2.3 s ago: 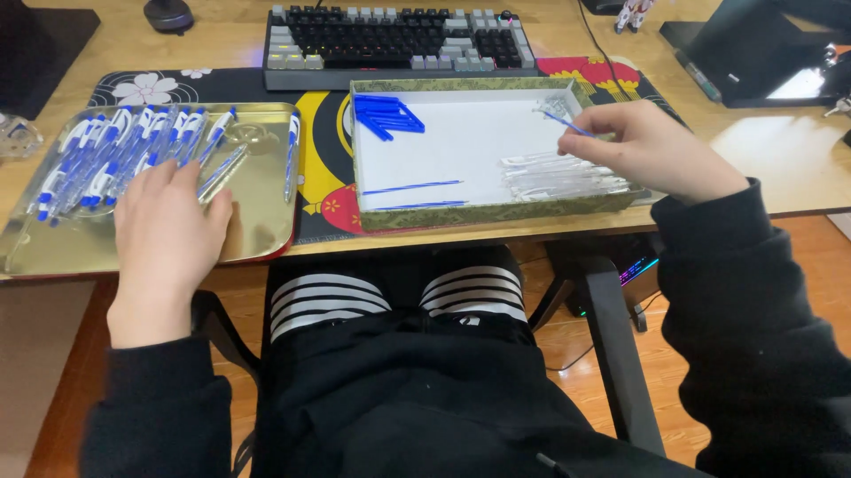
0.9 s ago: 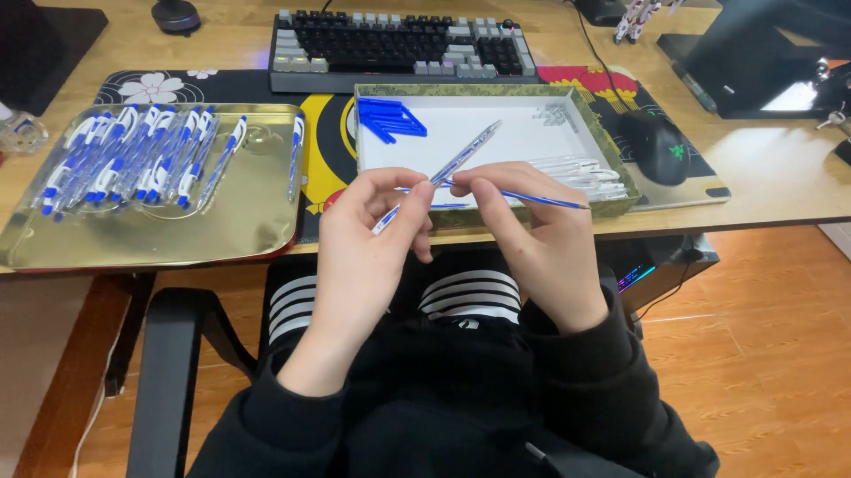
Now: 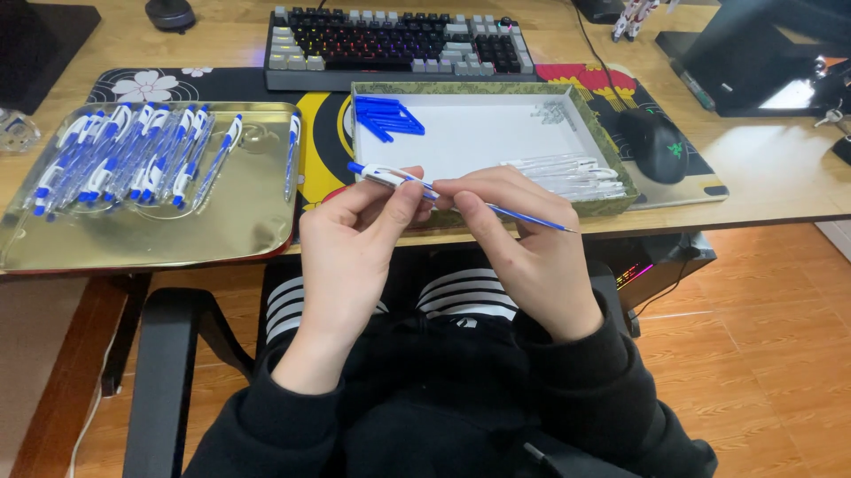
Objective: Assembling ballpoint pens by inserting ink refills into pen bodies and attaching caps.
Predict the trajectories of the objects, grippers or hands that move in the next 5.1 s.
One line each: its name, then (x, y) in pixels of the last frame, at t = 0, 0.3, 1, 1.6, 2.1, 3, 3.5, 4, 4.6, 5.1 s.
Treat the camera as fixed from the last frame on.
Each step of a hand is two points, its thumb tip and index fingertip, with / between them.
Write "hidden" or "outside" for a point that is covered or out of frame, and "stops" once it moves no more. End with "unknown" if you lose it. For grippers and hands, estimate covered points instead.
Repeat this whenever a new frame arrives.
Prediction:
thin blue ink refill: (512, 214) (503, 188) (520, 151) (525, 135) (456, 35) (369, 66) (431, 34) (444, 150) (535, 17) (504, 58)
clear pen body with white clip: (406, 182) (430, 199) (445, 233) (453, 261) (454, 271) (439, 262) (431, 256) (360, 162) (449, 61) (488, 92)
blue pen plunger cap: (355, 167) (379, 175) (468, 182) (473, 188) (415, 66) (373, 104) (372, 107) hidden hidden hidden
thin blue ink refill: hidden hidden hidden hidden hidden hidden hidden hidden (404, 139) (404, 119)
left hand: (416, 188)/(425, 174) (430, 199)/(431, 195) (470, 232)/(466, 214) (460, 235)/(483, 240) (468, 254)/(484, 257) (453, 247)/(471, 248) (440, 230)/(455, 216) (321, 148)/(308, 128) (380, 178)/(390, 175) (374, 176)/(382, 179)
right hand: (458, 196)/(437, 189) (478, 179)/(454, 182) (492, 173)/(454, 171) (480, 153)/(468, 174) (430, 69)/(437, 63) (373, 99)/(378, 97) (421, 57)/(432, 78) (408, 198)/(396, 171) (478, 14)/(485, 37) (447, 70)/(432, 83)

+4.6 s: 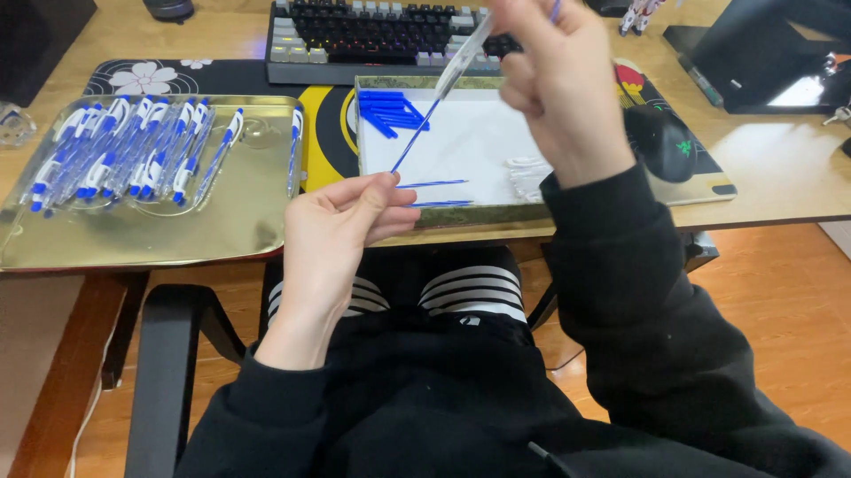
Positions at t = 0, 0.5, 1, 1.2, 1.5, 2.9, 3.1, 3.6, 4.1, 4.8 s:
thin blue ink refill: (555, 11) (519, 52) (526, 49) (587, 28) (630, 17) (604, 35) (603, 41) (570, 81) (554, 105) (548, 115)
clear pen body with white clip: (463, 56) (502, 88) (505, 85) (560, 81) (626, 55) (608, 58) (593, 71) (548, 102) (547, 130) (545, 153)
thin blue ink refill: (415, 137) (415, 116) (421, 123) (424, 149) (412, 192) (428, 197) stops
left hand: (391, 178)/(399, 174) (384, 175)/(391, 177) (387, 177)/(397, 183) (371, 182)/(372, 179) (359, 192)/(367, 188) (383, 196)/(384, 192) (388, 197)/(389, 192) stops
right hand: (495, 7)/(501, 30) (461, 65)/(444, 79) (460, 69)/(452, 75) (521, 35)/(516, 49) (579, 38)/(591, 58) (583, 47)/(612, 91) (591, 73)/(571, 14) (542, 113)/(570, 141) (546, 134)/(547, 123) (538, 148)/(539, 149)

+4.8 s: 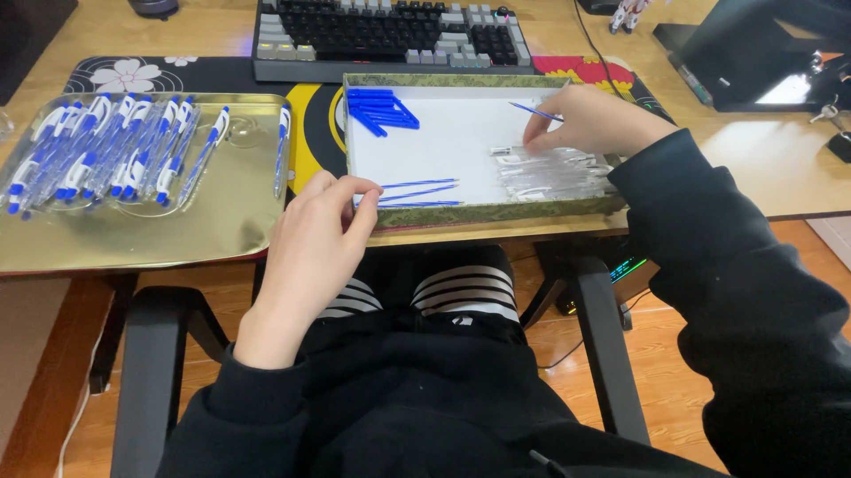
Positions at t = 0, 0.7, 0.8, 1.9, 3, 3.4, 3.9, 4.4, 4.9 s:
thin blue ink refill: (537, 113) (542, 113) (541, 114) (552, 137) (567, 113) (514, 148) (541, 185) (507, 221) (507, 184)
clear pen body with white clip: (205, 153) (205, 153) (205, 153) (210, 153) (496, 232) (505, 251) (438, 253) (441, 236) (461, 241)
blue pen plunger cap: (226, 109) (226, 109) (226, 109) (226, 109) hidden hidden hidden hidden (412, 142)
left hand: (373, 198)/(377, 196) (262, 161)/(269, 170) (208, 165)/(216, 170) (197, 195)/(184, 199) (433, 224)/(436, 210) (470, 229)/(479, 222) (432, 190)/(426, 171) (422, 181)/(414, 163) (448, 197)/(427, 164)
right hand: (527, 147)/(528, 147) (534, 137)/(534, 138) (531, 129)/(541, 150) (530, 129)/(482, 154) (549, 136)/(502, 169) (496, 156)/(465, 174) (493, 160)/(460, 159) (450, 190)/(423, 179) (467, 175)/(443, 185)

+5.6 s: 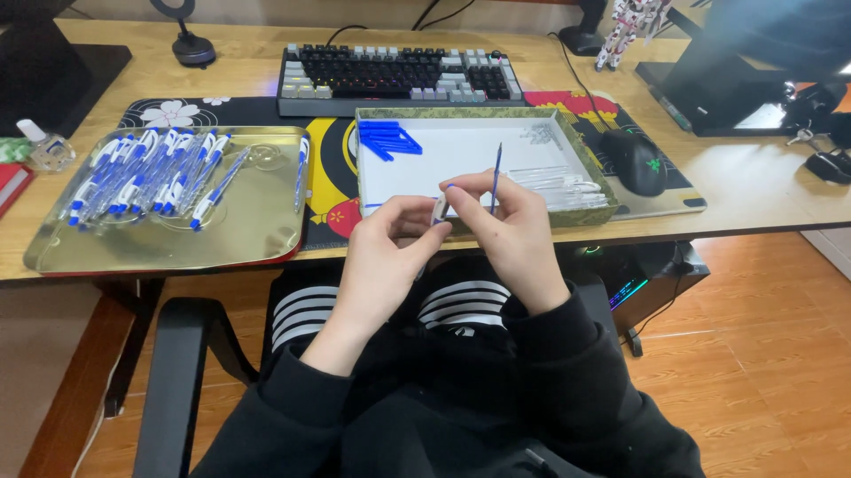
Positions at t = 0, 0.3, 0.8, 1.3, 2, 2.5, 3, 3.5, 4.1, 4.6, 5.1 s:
thin blue ink refill: (496, 179) (534, 144) (432, 99) (381, 99) (381, 104) (390, 92) (396, 152) (423, 77) (470, 64) (504, 55) (543, 97)
clear pen body with white clip: (435, 226) (445, 252) (430, 248) (426, 247) (426, 247) (423, 241) (367, 186) (383, 97) (475, 65) (492, 82) (544, 105)
blue pen plunger cap: (444, 190) (470, 177) (408, 131) (385, 133) (381, 131) (378, 132) hidden hidden hidden hidden hidden
thin blue ink refill: hidden hidden hidden hidden hidden hidden hidden hidden (393, 133) (407, 157) (410, 207)
left hand: (448, 226)/(439, 202) (452, 242)/(461, 224) (436, 233)/(445, 215) (432, 234)/(441, 213) (431, 231)/(440, 212) (425, 223)/(429, 197) (320, 167)/(314, 151) (355, 176)/(367, 168) (375, 185)/(385, 185) (373, 195)/(378, 199) (379, 209)/(372, 209)
right hand: (452, 189)/(445, 179) (489, 152)/(469, 152) (423, 134)/(420, 129) (396, 125)/(392, 130) (385, 127)/(388, 130) (396, 116)/(394, 123) (364, 169)/(387, 198) (373, 112)/(364, 114) (503, 15)/(477, 22) (453, 73)/(441, 89) (540, 125)/(556, 128)

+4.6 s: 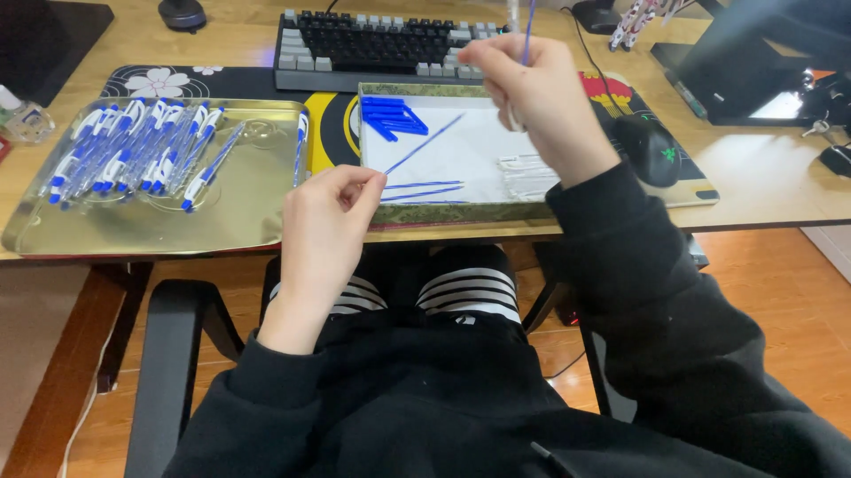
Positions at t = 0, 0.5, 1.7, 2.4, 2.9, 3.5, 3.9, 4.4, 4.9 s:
thin blue ink refill: (529, 29) (559, 77) (558, 59) (574, 125) (572, 127) (566, 132) (570, 128) (551, 131) (548, 135)
clear pen body with white clip: (513, 60) (559, 87) (575, 99) (551, 160) (544, 159) stops
thin blue ink refill: (424, 143) (422, 197) (442, 201) stops
left hand: (380, 181)/(385, 185) (385, 195)/(377, 195) (436, 220)/(417, 205) (425, 225)/(417, 204) (427, 225)/(419, 204) (427, 227)/(420, 204) (431, 222)/(420, 199) (323, 158)/(311, 147) (233, 171)/(215, 162)
right hand: (472, 49)/(457, 65) (553, 108)/(571, 112) (547, 69)/(576, 110) (562, 161)/(560, 153) (560, 159)/(556, 150) (562, 160)/(551, 154) (553, 154)/(553, 148) (542, 146)/(546, 139) (545, 152)/(545, 153)

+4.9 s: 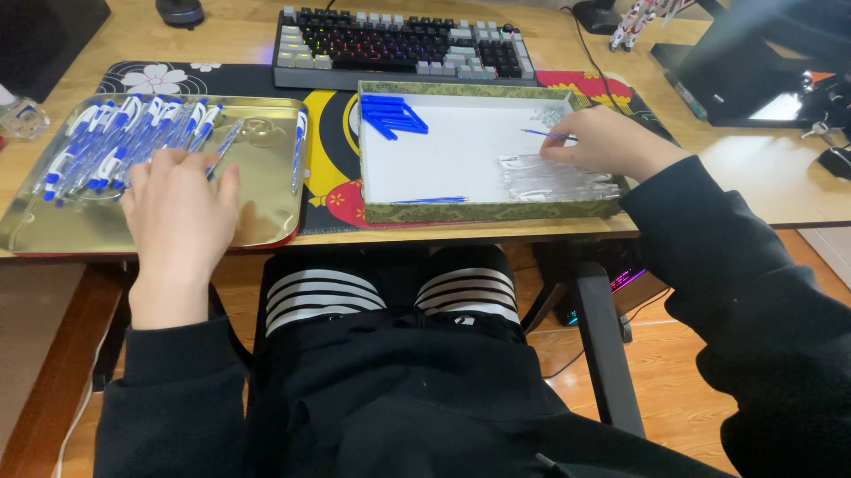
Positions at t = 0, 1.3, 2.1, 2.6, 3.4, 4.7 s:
thin blue ink refill: (548, 134) (558, 162) (506, 192) (490, 211) (535, 163) (397, 128)
clear pen body with white clip: (223, 149) (441, 208) (440, 211) (431, 203) (447, 223) (440, 254)
blue pen plunger cap: hidden (377, 222) (396, 142) (386, 142) (439, 157) (394, 156)
left hand: (230, 167)/(211, 158) (436, 215)/(445, 167) (429, 173)/(421, 156) (427, 176)/(412, 155) (459, 204)/(447, 177) (452, 225)/(458, 213)
right hand: (545, 151)/(545, 152) (487, 169)/(477, 170) (469, 171)/(435, 172) (443, 182)/(421, 187) (524, 146)/(483, 152) (412, 158)/(415, 156)

